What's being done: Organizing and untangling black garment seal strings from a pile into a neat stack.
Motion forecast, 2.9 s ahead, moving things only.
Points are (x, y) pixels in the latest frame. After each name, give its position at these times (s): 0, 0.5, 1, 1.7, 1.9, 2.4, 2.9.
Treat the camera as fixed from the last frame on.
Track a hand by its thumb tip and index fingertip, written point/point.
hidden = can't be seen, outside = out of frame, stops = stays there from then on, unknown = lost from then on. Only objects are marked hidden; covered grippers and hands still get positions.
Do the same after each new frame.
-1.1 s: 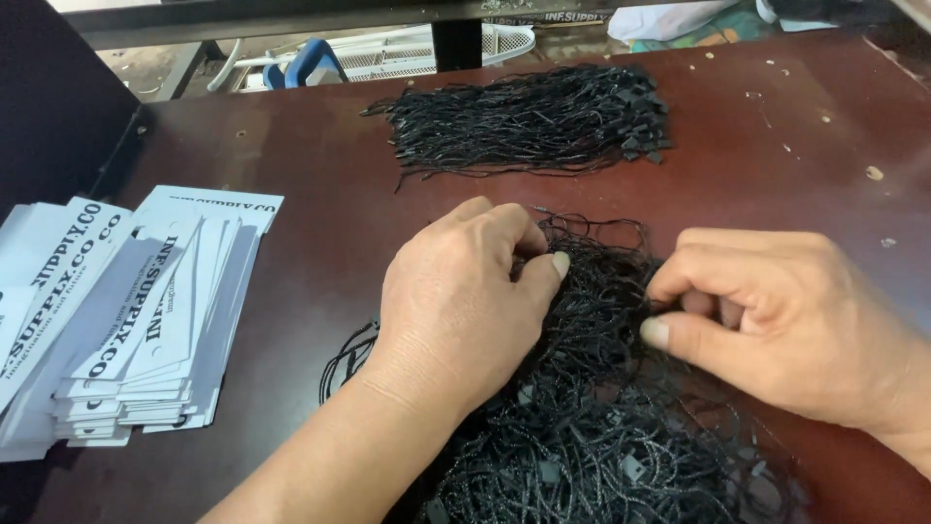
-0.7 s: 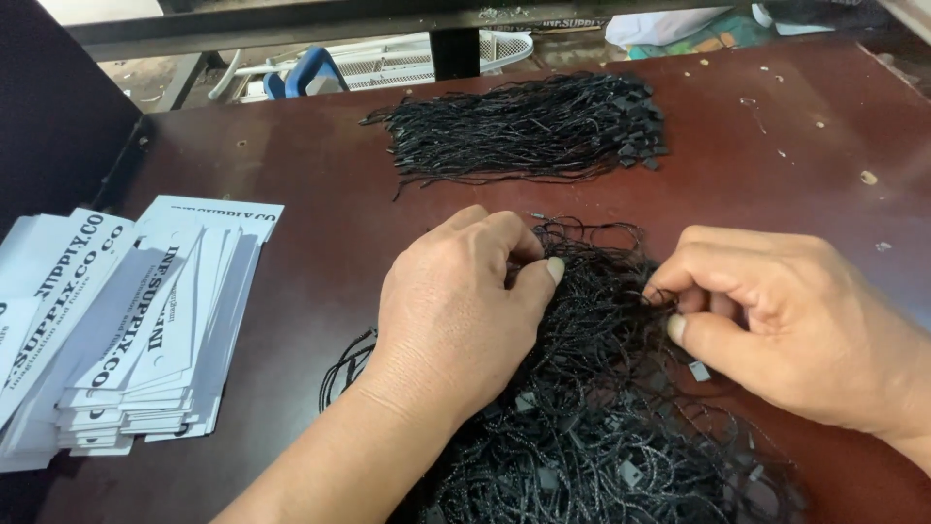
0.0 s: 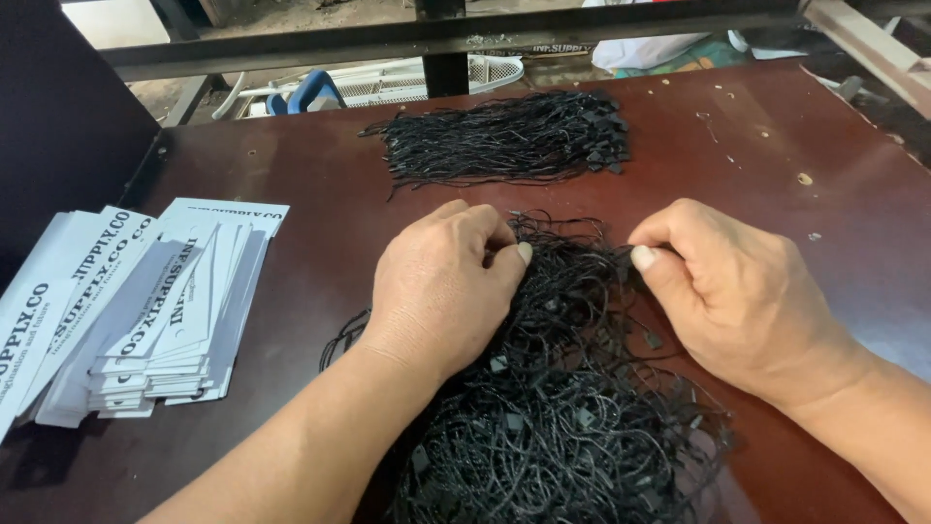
black garment seal string: (623, 252) (643, 266) (650, 257) (630, 214) (618, 221) (598, 188) (597, 190)
left hand: (520, 248)/(502, 264) (520, 253)/(505, 261) (524, 254)/(509, 263) (567, 284)/(537, 259) (565, 285)/(536, 244) (582, 206)/(584, 235) (538, 210)/(553, 247)
right hand: (648, 248)/(645, 253) (669, 247)/(656, 247) (669, 233)/(657, 232) (630, 203)/(635, 196) (619, 209)/(629, 206) (639, 175)/(615, 162) (646, 165)/(639, 170)

